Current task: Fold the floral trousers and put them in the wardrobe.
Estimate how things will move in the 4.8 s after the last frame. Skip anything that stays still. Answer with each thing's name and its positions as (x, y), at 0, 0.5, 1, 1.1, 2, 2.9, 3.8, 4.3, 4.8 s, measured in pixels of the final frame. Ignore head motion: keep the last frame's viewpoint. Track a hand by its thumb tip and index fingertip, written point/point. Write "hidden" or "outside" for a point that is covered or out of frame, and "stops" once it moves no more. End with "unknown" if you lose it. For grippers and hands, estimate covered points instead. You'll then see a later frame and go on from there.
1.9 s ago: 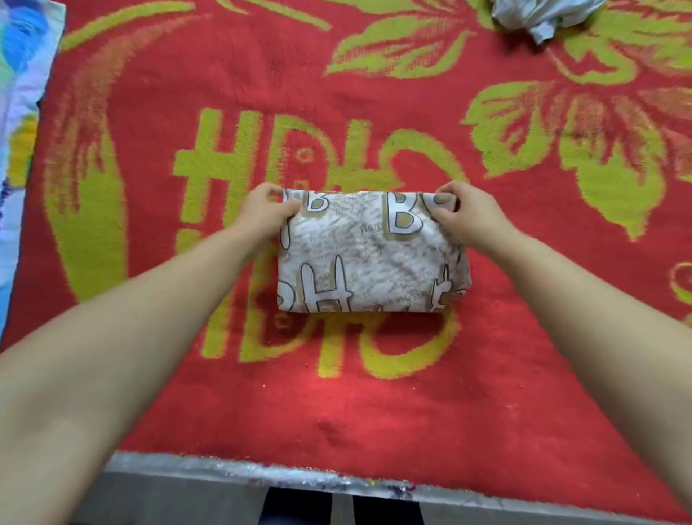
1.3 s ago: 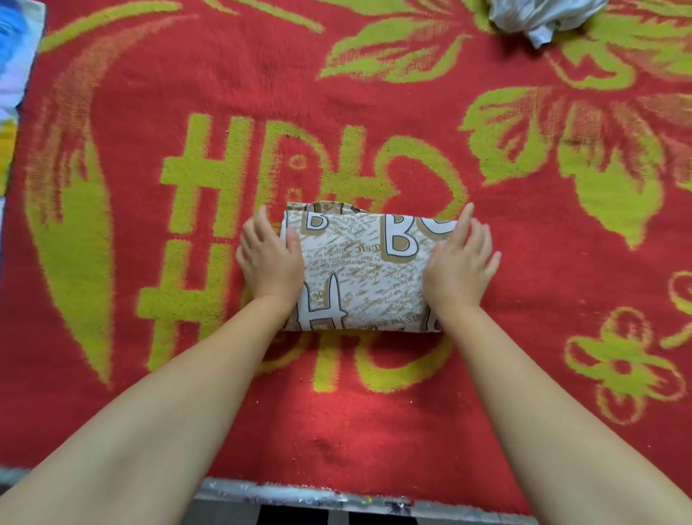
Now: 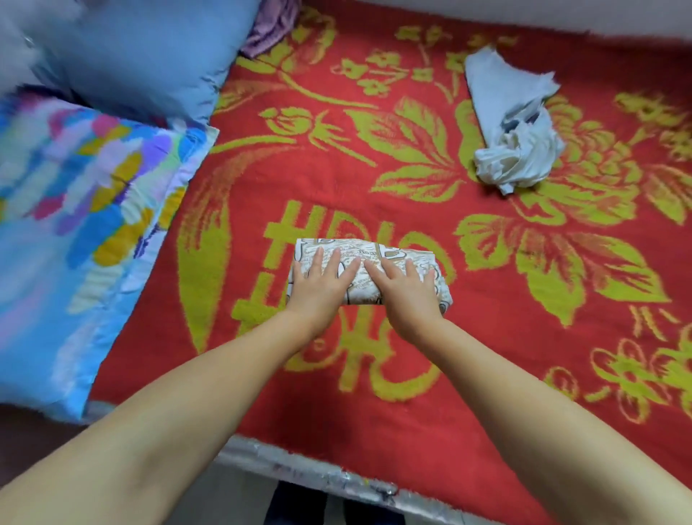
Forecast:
beige letter-print trousers: (368, 273) outside hidden hidden outside outside outside hidden hidden
left hand: (321, 286)/(355, 250) outside unknown
right hand: (399, 298)/(368, 253) (95, 454)/outside unknown

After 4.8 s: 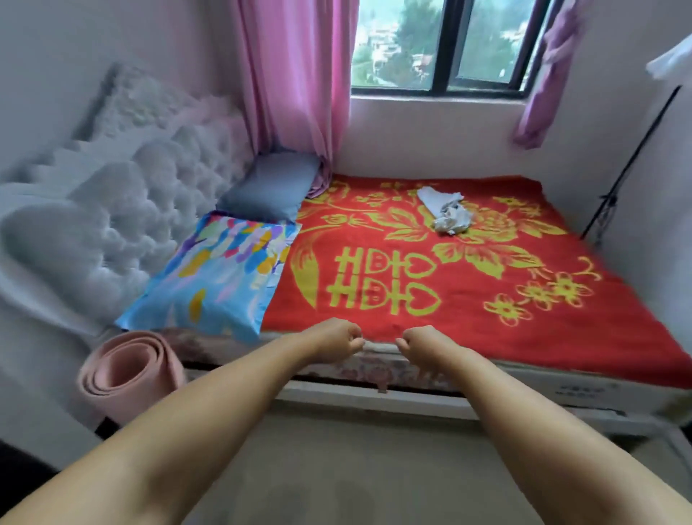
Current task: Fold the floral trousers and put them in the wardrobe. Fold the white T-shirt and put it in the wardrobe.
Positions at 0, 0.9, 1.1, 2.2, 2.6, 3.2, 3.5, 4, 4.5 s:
white printed T-shirt: (446, 209) (446, 209) (446, 209) (446, 209) (452, 212) (455, 224) (480, 171) (498, 111) (511, 127)
left hand: (365, 339)/(358, 352) (473, 240)/(468, 248) (497, 230)/(493, 238) (445, 239)/(443, 233) (446, 231)/(442, 228) (437, 268)/(436, 272) (461, 186)/(465, 190) (496, 61)/(499, 62) (483, 69)/(484, 71)
right hand: (396, 337)/(407, 355) (523, 249)/(525, 261) (538, 239)/(541, 250) (464, 266)/(460, 258) (464, 265)/(460, 258) (472, 267)/(464, 261) (469, 197)/(461, 187) (513, 64)/(510, 70) (539, 75)/(548, 84)

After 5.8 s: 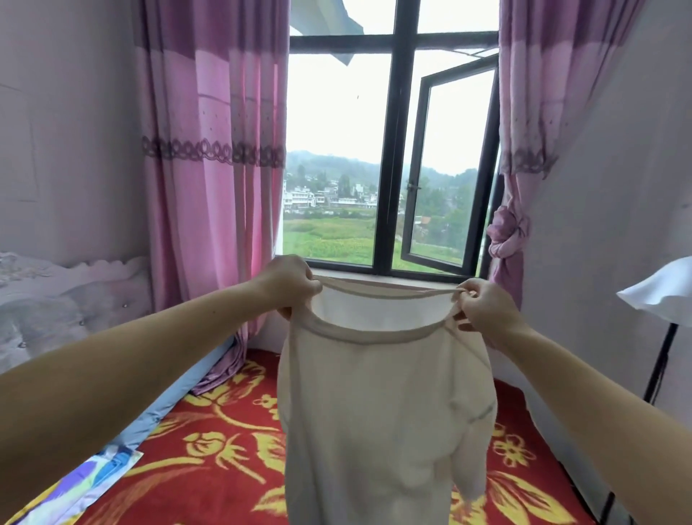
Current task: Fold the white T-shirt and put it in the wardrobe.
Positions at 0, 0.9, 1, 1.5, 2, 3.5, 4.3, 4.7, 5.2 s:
white printed T-shirt: (378, 422) (391, 429) (403, 437) (325, 425) (301, 426) (382, 436) (411, 445) (393, 444) (362, 433)
left hand: (318, 283)/(307, 296) (395, 304)/(400, 308) (386, 295)/(389, 309) (355, 271)/(350, 281) (328, 283)/(315, 286) (323, 309)/(340, 294) (333, 340)/(331, 329) (342, 308)/(339, 314) (385, 292)/(384, 281)
right hand: (459, 293)/(451, 301) (386, 284)/(379, 277) (402, 295)/(402, 295) (376, 411)/(372, 417) (347, 365)/(347, 373) (477, 265)/(471, 288) (502, 300)/(533, 319) (456, 307)/(457, 328) (371, 301)/(359, 301)

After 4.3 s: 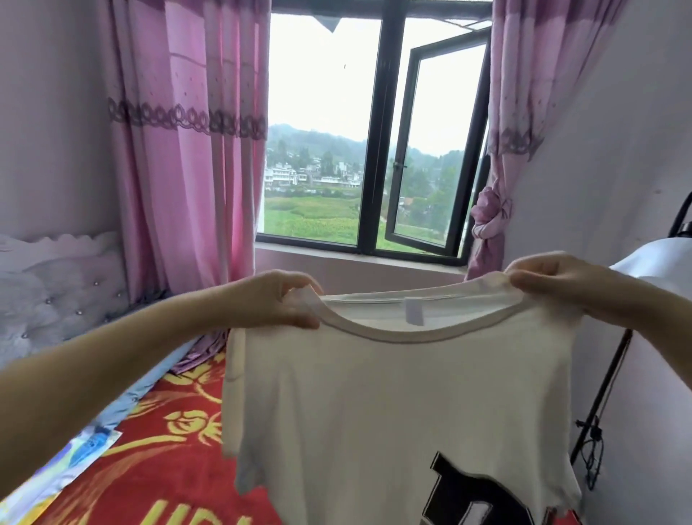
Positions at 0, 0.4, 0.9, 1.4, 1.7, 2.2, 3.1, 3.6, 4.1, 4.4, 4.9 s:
white printed T-shirt: (402, 422) (382, 421) (353, 412) (379, 416) (345, 394) (330, 389) (328, 416) (332, 350) outside outside outside
left hand: (324, 319)/(321, 308) (333, 286)/(329, 293) (378, 270)/(377, 259) (397, 261)/(399, 271) (385, 238)/(386, 248) (366, 229)/(344, 237) (309, 253)/(302, 259) (287, 242)/(291, 236) outside outside outside
right hand: (498, 279)/(527, 298) (447, 286)/(448, 307) (364, 279)/(351, 279) (411, 330)/(400, 308) (389, 376)/(386, 378) (387, 388)/(373, 385) (423, 427)/(413, 394) (448, 312)/(437, 314) outside outside outside

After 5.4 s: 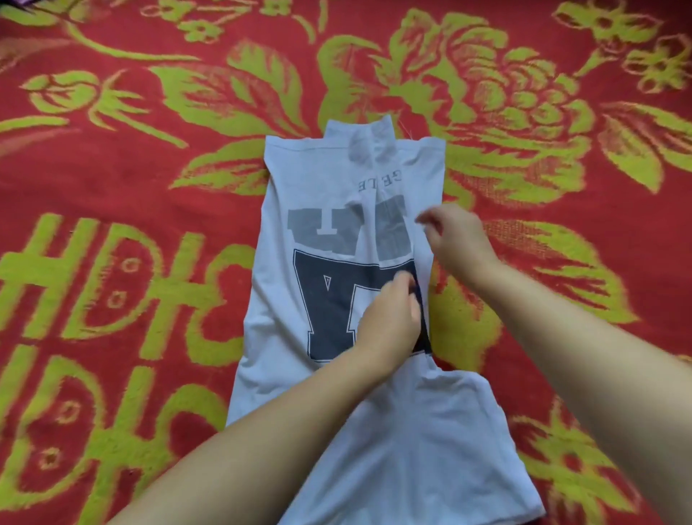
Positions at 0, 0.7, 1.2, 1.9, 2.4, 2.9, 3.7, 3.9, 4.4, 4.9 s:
white printed T-shirt: (346, 336) (344, 323) (338, 319) (339, 308) (339, 304) (349, 306) (344, 342) (342, 338) (327, 355) (339, 334)
left hand: (409, 292)/(411, 288) (388, 284)/(385, 252) (391, 289)/(384, 268) (370, 280)/(353, 251) (393, 287)/(387, 258) (436, 322)/(419, 303) (418, 444)/(410, 381) outside/(394, 508) outside (217, 503)/(271, 485)
right hand: (430, 221)/(419, 219) (379, 180)/(391, 173) (383, 171)/(388, 181) (380, 147)/(376, 136) (446, 119)/(432, 120) (439, 109)/(439, 110) (459, 343)/(475, 313) (475, 434)/(498, 434) (329, 444)/(336, 400) outside/(362, 498)

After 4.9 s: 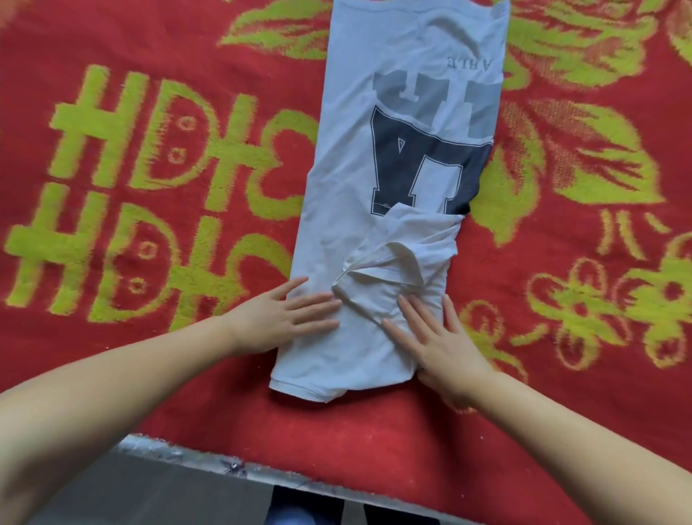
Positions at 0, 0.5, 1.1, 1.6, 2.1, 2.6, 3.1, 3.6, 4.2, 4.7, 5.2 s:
white printed T-shirt: (389, 195) (391, 228) (398, 194) (398, 194) (390, 211) (389, 211) (386, 235) (382, 249) (380, 246) (383, 239) (454, 90)
left hand: (285, 321)/(325, 316) (317, 366)/(341, 375) (299, 261)/(302, 267) (329, 308)/(368, 281) (325, 228)/(327, 228) (364, 318)/(375, 253) (316, 314)/(365, 286) (318, 211)/(313, 214) (321, 229)/(293, 195) (339, 271)/(371, 223) (347, 87)/(402, 59)
right hand: (438, 377)/(400, 330) (455, 369)/(417, 348) (427, 329)/(430, 270) (439, 307)/(406, 278) (455, 228)/(450, 214) (408, 317)/(409, 249) (439, 312)/(405, 285) (443, 187)/(434, 178) (439, 225)/(449, 193) (428, 268)/(401, 228) (565, 123)/(488, 68)

